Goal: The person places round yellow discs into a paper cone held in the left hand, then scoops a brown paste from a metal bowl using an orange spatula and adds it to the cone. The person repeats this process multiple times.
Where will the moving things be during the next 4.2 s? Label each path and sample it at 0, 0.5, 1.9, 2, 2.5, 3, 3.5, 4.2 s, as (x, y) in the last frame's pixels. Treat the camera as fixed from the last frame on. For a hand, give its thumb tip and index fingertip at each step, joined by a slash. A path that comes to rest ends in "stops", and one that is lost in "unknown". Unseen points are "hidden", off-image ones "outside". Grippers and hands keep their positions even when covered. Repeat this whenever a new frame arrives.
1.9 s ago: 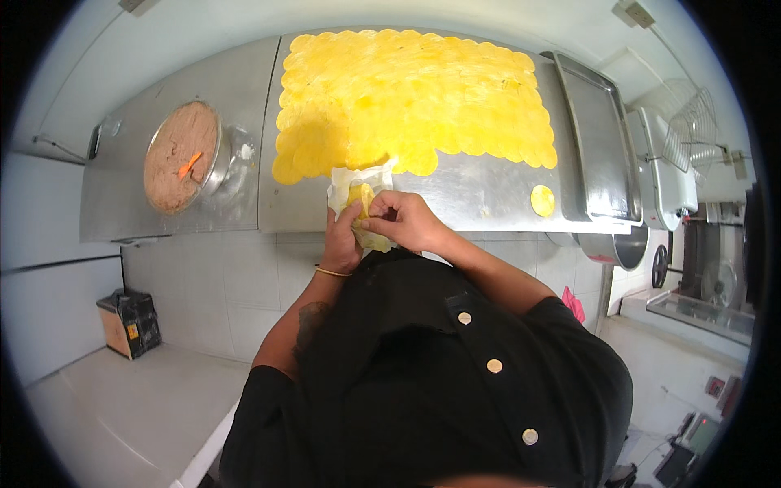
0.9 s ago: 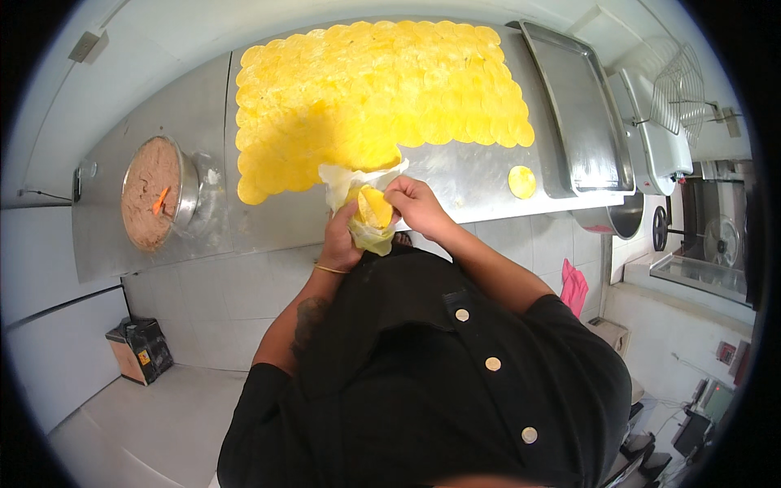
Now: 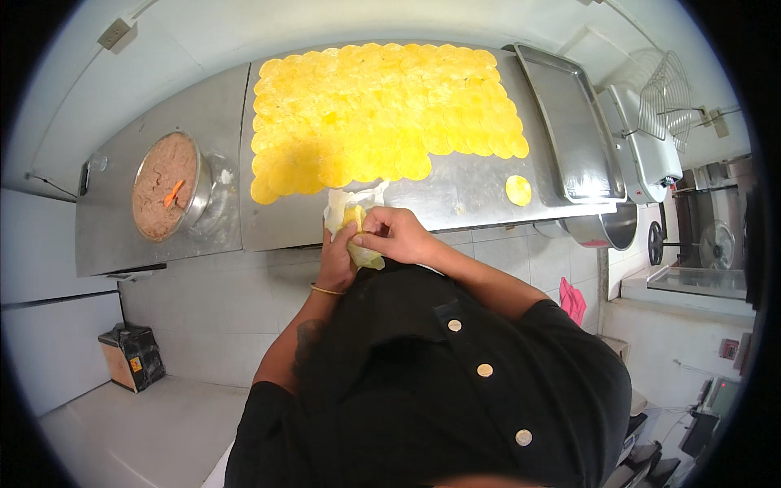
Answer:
plastic bag of yellow wrappers: (359, 228) (378, 234) (399, 212) (404, 211) (418, 213) (415, 217) (408, 214) (430, 213)
round yellow wrapper: hidden hidden hidden (407, 207) (431, 196) (459, 163) stops
left hand: (353, 228)/(352, 209) (367, 223)/(379, 211) (397, 206)/(387, 183) (404, 206)/(394, 180) (410, 202)/(415, 190) (415, 222)/(404, 197) (403, 207)/(396, 185) (423, 210)/(425, 195)
right hand: (360, 239)/(373, 234) (384, 240)/(386, 243) (408, 218)/(413, 219) (414, 212)/(418, 215) (449, 180)/(451, 185) (460, 162)/(466, 156) (416, 222)/(417, 219) (472, 168)/(474, 170)

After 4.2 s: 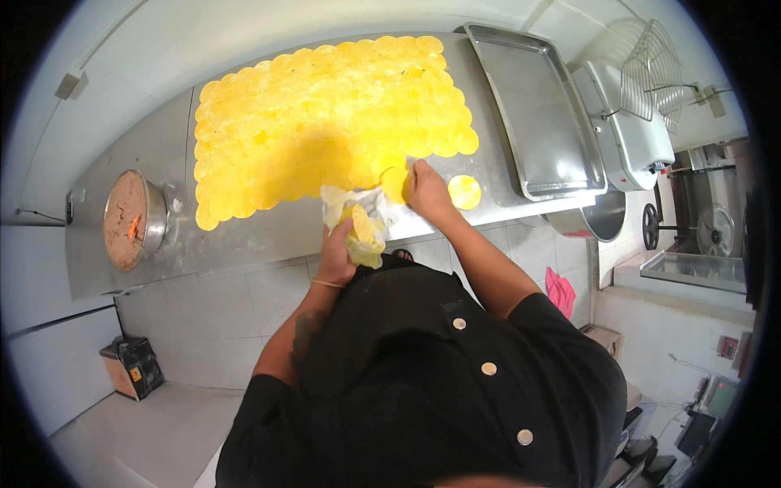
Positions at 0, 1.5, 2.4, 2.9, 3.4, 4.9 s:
plastic bag of yellow wrappers: (359, 228) (382, 228) (404, 208) (394, 222) (378, 234) (258, 270)
round yellow wrapper: (395, 184) (412, 169) hidden hidden hidden hidden
round yellow wrapper: hidden (427, 177) (444, 166) stops
round yellow wrapper: hidden hidden (412, 202) (456, 182) (468, 166) (465, 162)
left hand: (349, 226)/(354, 208) (377, 227)/(370, 201) (400, 202)/(394, 176) (385, 211)/(389, 199) (361, 225)/(374, 215) (240, 272)/(253, 253)
right hand: (410, 171)/(415, 173) (439, 165)/(441, 164) (412, 219)/(414, 217) (461, 161)/(463, 165) (476, 154)/(481, 152) (386, 199)/(392, 200)

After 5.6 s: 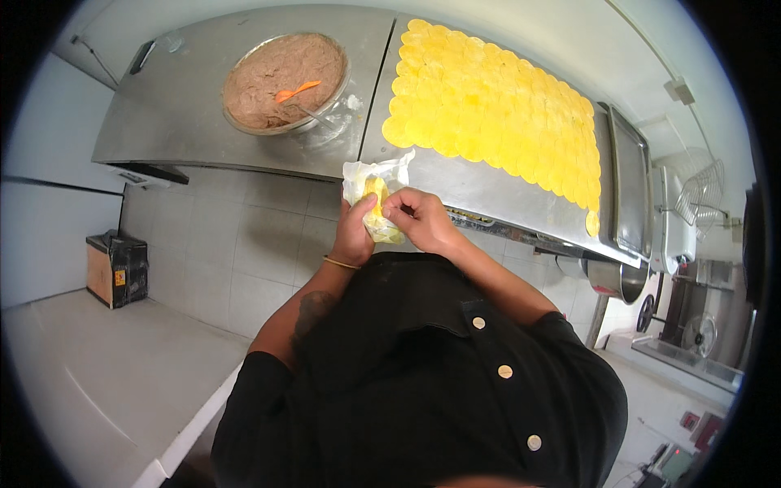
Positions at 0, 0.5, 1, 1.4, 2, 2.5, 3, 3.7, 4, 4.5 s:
plastic bag of yellow wrappers: (376, 199) (345, 224) (353, 194) (372, 188) (368, 203) (361, 200) (378, 188) (374, 222) (397, 199) (419, 195)
round yellow wrapper: (382, 198) (397, 162) stops
round yellow wrapper: hidden hidden hidden (374, 177) (399, 177) (418, 157) (424, 161) stops
round yellow wrapper: hidden hidden hidden hidden hidden hidden (382, 181) (446, 171) (454, 166) (454, 166)
left hand: (371, 198)/(367, 176) (335, 217)/(344, 207) (347, 189)/(350, 171) (369, 180)/(364, 157) (367, 197)/(366, 176) (354, 199)/(355, 178) (368, 179)/(380, 167) (363, 216)/(372, 201) (394, 205)/(394, 186) (418, 197)/(416, 171)
right hand: (387, 210)/(389, 212) (411, 153)/(412, 148) (358, 203)/(368, 201) (378, 196)/(382, 198) (413, 166)/(415, 163) (418, 153)/(428, 145) (382, 199)/(388, 198) (451, 162)/(454, 161) (402, 210)/(412, 206) (429, 208)/(429, 207)

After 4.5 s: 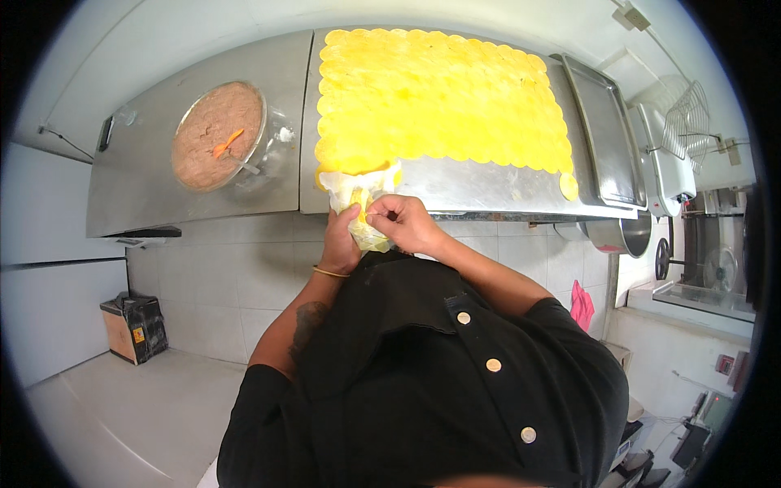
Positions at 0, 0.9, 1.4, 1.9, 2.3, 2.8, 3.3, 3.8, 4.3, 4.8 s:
plastic bag of yellow wrappers: (361, 209) (352, 238) (355, 217) (370, 225) (383, 223) (402, 207) (413, 205) (408, 219) (398, 214) (415, 206)
round yellow wrapper: (365, 205) (406, 171) (410, 172) (410, 172) hidden hidden hidden hidden hidden hidden
round yellow wrapper: hidden hidden hidden (416, 190) (436, 170) (439, 171) (439, 171) (439, 171) hidden hidden
round yellow wrapper: hidden hidden hidden hidden hidden hidden (416, 202) (450, 175) (455, 172) (455, 172)
left hand: (358, 211)/(354, 185) (341, 238)/(346, 224) (352, 219)/(351, 194) (355, 212)/(374, 204) (375, 225)/(379, 206) (404, 215)/(399, 191) (411, 209)/(403, 182) (403, 222)/(394, 198) (392, 216)/(387, 195) (410, 203)/(407, 181)
right hand: (371, 219)/(373, 218) (417, 159)/(422, 159) (358, 229)/(366, 227) (430, 180)/(433, 180) (434, 165)/(441, 158) (409, 216)/(413, 216) (421, 214)/(423, 216) (460, 164)/(464, 166) (448, 174)/(457, 166) (423, 216)/(423, 218)

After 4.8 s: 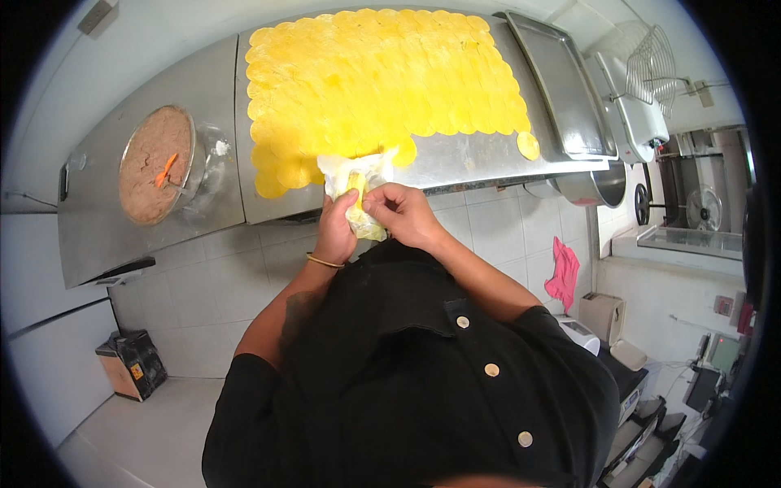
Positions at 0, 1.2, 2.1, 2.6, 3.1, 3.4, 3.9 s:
plastic bag of yellow wrappers: (359, 195) (382, 187) (413, 174) (425, 181) (398, 202) (403, 186) (408, 182)
round yellow wrapper: (361, 190) (429, 147) (435, 145) hidden hidden hidden hidden
round yellow wrapper: hidden hidden (405, 172) (422, 179) (438, 150) (447, 148) (447, 148)
left hand: (352, 193)/(348, 171) (375, 188)/(371, 172) (409, 169)/(398, 144) (418, 183)/(412, 162) (382, 198)/(386, 185) (393, 182)/(390, 165) (400, 176)/(405, 160)
right hand: (367, 205)/(369, 206) (427, 139)/(429, 140) (425, 181)/(424, 184) (443, 160)/(443, 165) (450, 135)/(454, 137) (425, 177)/(431, 174) (416, 190)/(415, 191)

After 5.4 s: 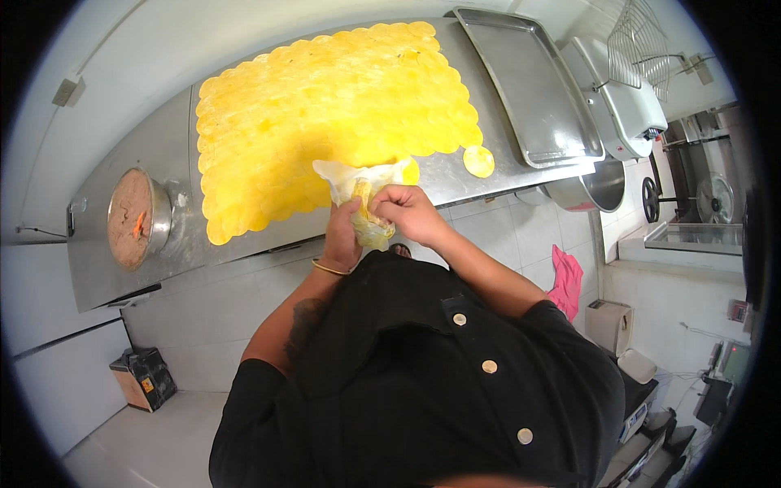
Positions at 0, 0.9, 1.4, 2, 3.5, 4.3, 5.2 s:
plastic bag of yellow wrappers: (365, 203) (371, 219) (375, 208) (388, 189) (313, 245) (188, 286) (177, 146)
round yellow wrapper: (369, 200) (421, 171) (428, 167) (428, 167) (428, 167) hidden hidden
round yellow wrapper: hidden hidden hidden (398, 184) (450, 164) hidden hidden
left hand: (357, 203)/(360, 179) (353, 214)/(364, 202) (367, 208)/(368, 192) (382, 188)/(382, 169) (289, 240)/(306, 221) (191, 301)/(189, 288) (132, 254)/(129, 242)
right hand: (374, 206)/(372, 211) (431, 160)/(437, 163) (396, 202)/(402, 196) (398, 200)/(403, 205) (327, 214)/(327, 209) (192, 291)/(180, 256) (170, 139)/(184, 123)

